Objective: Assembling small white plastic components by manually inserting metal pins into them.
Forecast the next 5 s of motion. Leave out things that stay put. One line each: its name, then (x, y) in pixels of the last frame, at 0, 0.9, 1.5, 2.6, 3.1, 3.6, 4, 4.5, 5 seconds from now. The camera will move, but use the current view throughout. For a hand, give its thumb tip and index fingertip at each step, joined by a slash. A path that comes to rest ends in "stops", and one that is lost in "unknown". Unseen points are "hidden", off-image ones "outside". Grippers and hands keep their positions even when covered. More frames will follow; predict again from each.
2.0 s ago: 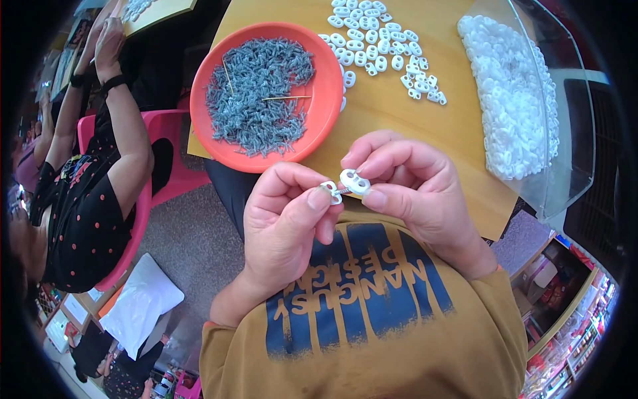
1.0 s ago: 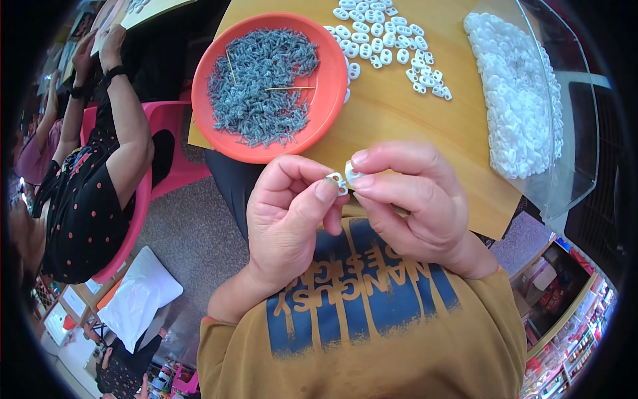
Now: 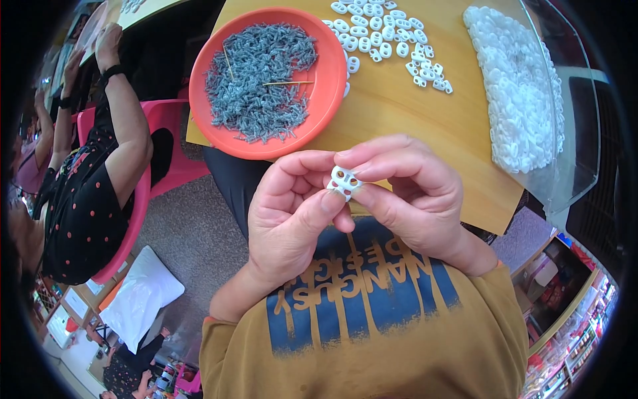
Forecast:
white two-hole plastic insert: (339, 190) (344, 195) (351, 199) (349, 199) (369, 189) (356, 132) hidden hidden hidden
white oval plastic shell: (346, 178) (348, 179) (352, 185) (350, 189) (370, 180) (357, 123) hidden hidden hidden
left hand: (331, 196)/(330, 160) (328, 205)/(328, 164) (336, 206)/(336, 163) (338, 208)/(335, 174) (335, 190)/(347, 164) (342, 117)/(345, 111) unknown
right hand: (360, 192)/(360, 173) (355, 207)/(349, 169) (357, 218)/(340, 169) (360, 213)/(344, 176) (371, 206)/(367, 162) (385, 152)/(384, 116) (368, 152)/(360, 136) (348, 179)/(340, 166) (348, 176)/(338, 165)

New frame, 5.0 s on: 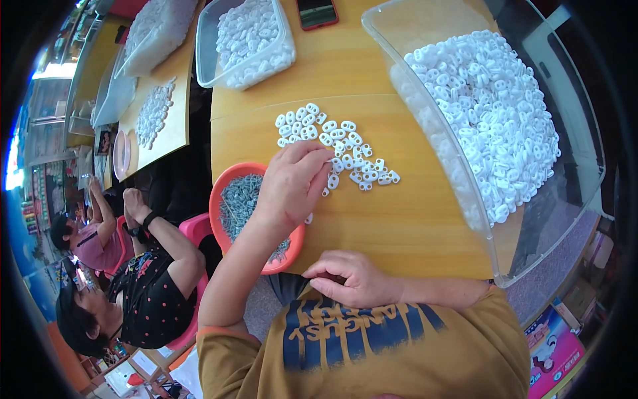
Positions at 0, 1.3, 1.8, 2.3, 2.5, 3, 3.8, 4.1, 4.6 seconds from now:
small metal spring: hidden hidden hidden hidden hidden hidden (258, 247) (252, 265) (254, 262)
left hand: (328, 169)/(331, 157) (344, 140)/(339, 137) (339, 145)/(339, 136) (296, 294)/(297, 286) (302, 295)/(303, 287) (292, 295)/(295, 287) (252, 266)/(252, 255) (251, 270)/(248, 261) (255, 264)/(250, 260)
right hand: (316, 284)/(311, 276) (320, 282)/(314, 275) (326, 264)/(323, 262) (315, 255)/(309, 247) (278, 219)/(272, 215) (281, 205)/(280, 203) (260, 250)/(265, 247) (256, 270)/(258, 267) (259, 265)/(259, 262)

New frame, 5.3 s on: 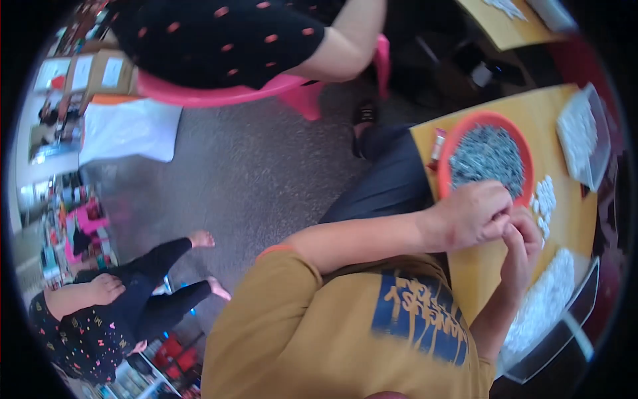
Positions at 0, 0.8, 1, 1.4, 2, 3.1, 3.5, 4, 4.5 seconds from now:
white two-hole plastic insert: hidden hidden hidden hidden hidden hidden hidden (492, 237) (505, 268)
small metal spring: hidden hidden (502, 208) (508, 220) (508, 219) hidden hidden (506, 232) (516, 270)
left hand: (501, 219)/(500, 213) (504, 201)/(501, 199) (498, 202)/(498, 203) (507, 209)/(503, 209) (503, 208)/(497, 211) (472, 191)/(464, 191) (494, 174)/(489, 177) (507, 218)/(500, 217) (508, 261)/(514, 251)
right hand: (505, 226)/(504, 225) (510, 210)/(502, 203) (502, 215)/(503, 211) (506, 228)/(516, 228) (512, 231)/(516, 230) (489, 231)/(485, 221) (506, 192)/(499, 187) (508, 246)/(513, 231) (517, 277)/(518, 271)

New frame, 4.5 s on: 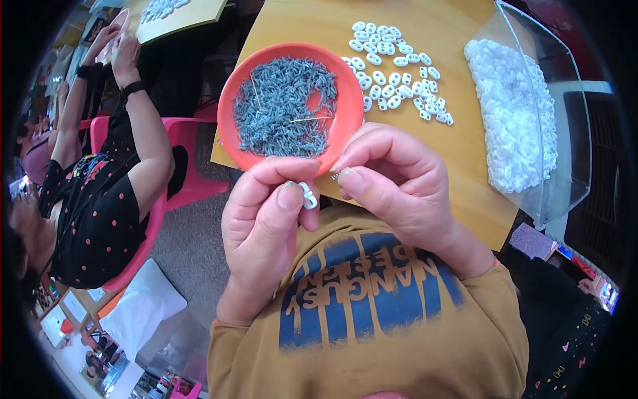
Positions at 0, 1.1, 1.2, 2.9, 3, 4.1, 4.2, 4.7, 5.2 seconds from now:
white two-hole plastic insert: (308, 196) (314, 193) (315, 194) (336, 175) (335, 176) (318, 189) (316, 191) (347, 176) (354, 191)
small metal spring: (335, 176) (321, 190) (322, 191) (343, 172) (341, 172) (324, 186) (323, 187) (357, 175) (365, 189)
white oval plastic shell: (413, 58) (413, 58) (413, 58) (413, 58) (413, 58) hidden hidden (414, 66) (403, 174)
left hand: (293, 190)/(306, 165) (306, 196)/(295, 185) (306, 196)/(294, 184) (331, 180)/(328, 166) (331, 180)/(328, 166) unknown
right hand: (348, 178)/(342, 173) (337, 194)/(334, 189) (337, 194)/(335, 189) (436, 124)/(439, 116) (437, 121)/(440, 113) (407, 61)/(406, 57) (402, 64)/(402, 60) (417, 72)/(419, 61) (414, 170)/(394, 156)

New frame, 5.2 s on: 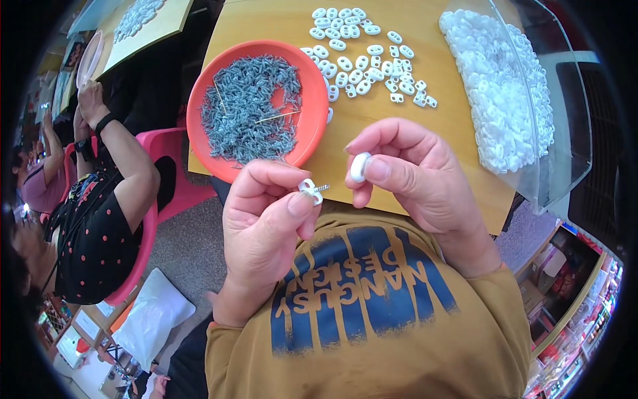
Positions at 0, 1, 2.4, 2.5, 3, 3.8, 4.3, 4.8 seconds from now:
white two-hole plastic insert: (310, 192) (306, 189) (293, 187) (292, 187) (285, 187) (297, 193) (304, 193) (314, 200)
small metal spring: (322, 188) (316, 186) (304, 181) (303, 182) (296, 182) (306, 190) hidden hidden
white oval plastic shell: (360, 168) (327, 172) (313, 167) (312, 167) (309, 166) (312, 177) (313, 178) (321, 187)
left hand: (303, 197)/(301, 175) (301, 195)/(290, 176) (288, 194)/(275, 177) (288, 194)/(274, 178) (280, 199)/(270, 179) (293, 199)/(277, 182) (304, 206)/(287, 186) (307, 209)/(294, 181)
right hand: (374, 161)/(353, 147) (344, 165)/(328, 165) (324, 166)/(322, 164) (323, 167)/(321, 165) (324, 157)/(314, 164) (325, 189)/(329, 174) (326, 188)/(323, 168) (339, 206)/(327, 179)

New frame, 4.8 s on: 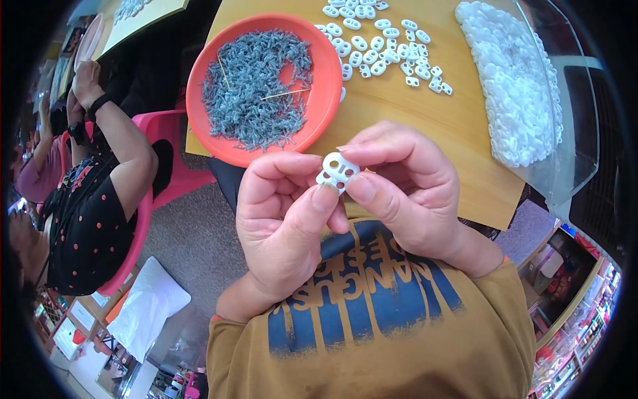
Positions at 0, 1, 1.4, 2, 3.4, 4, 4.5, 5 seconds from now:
white two-hole plastic insert: (331, 181) (321, 169) (303, 169) (288, 164) hidden (297, 178) (291, 175) (280, 168)
white oval plastic shell: (340, 166) (326, 150) (306, 146) (292, 141) (311, 173) (306, 173) (302, 173) (300, 172)
left hand: (323, 191)/(308, 158) (317, 170)/(295, 145) (298, 169)/(277, 144) (277, 168)/(281, 153) (297, 177)/(285, 172) (296, 189)/(296, 165) (278, 174)/(282, 163) (283, 173)/(262, 152)
right hand: (361, 188)/(349, 156) (345, 164)/(342, 144) (325, 154)/(321, 134) (315, 147)/(303, 124) (316, 179)/(305, 170) (330, 155)/(315, 168) (307, 151)/(298, 161) (306, 147)/(296, 158)

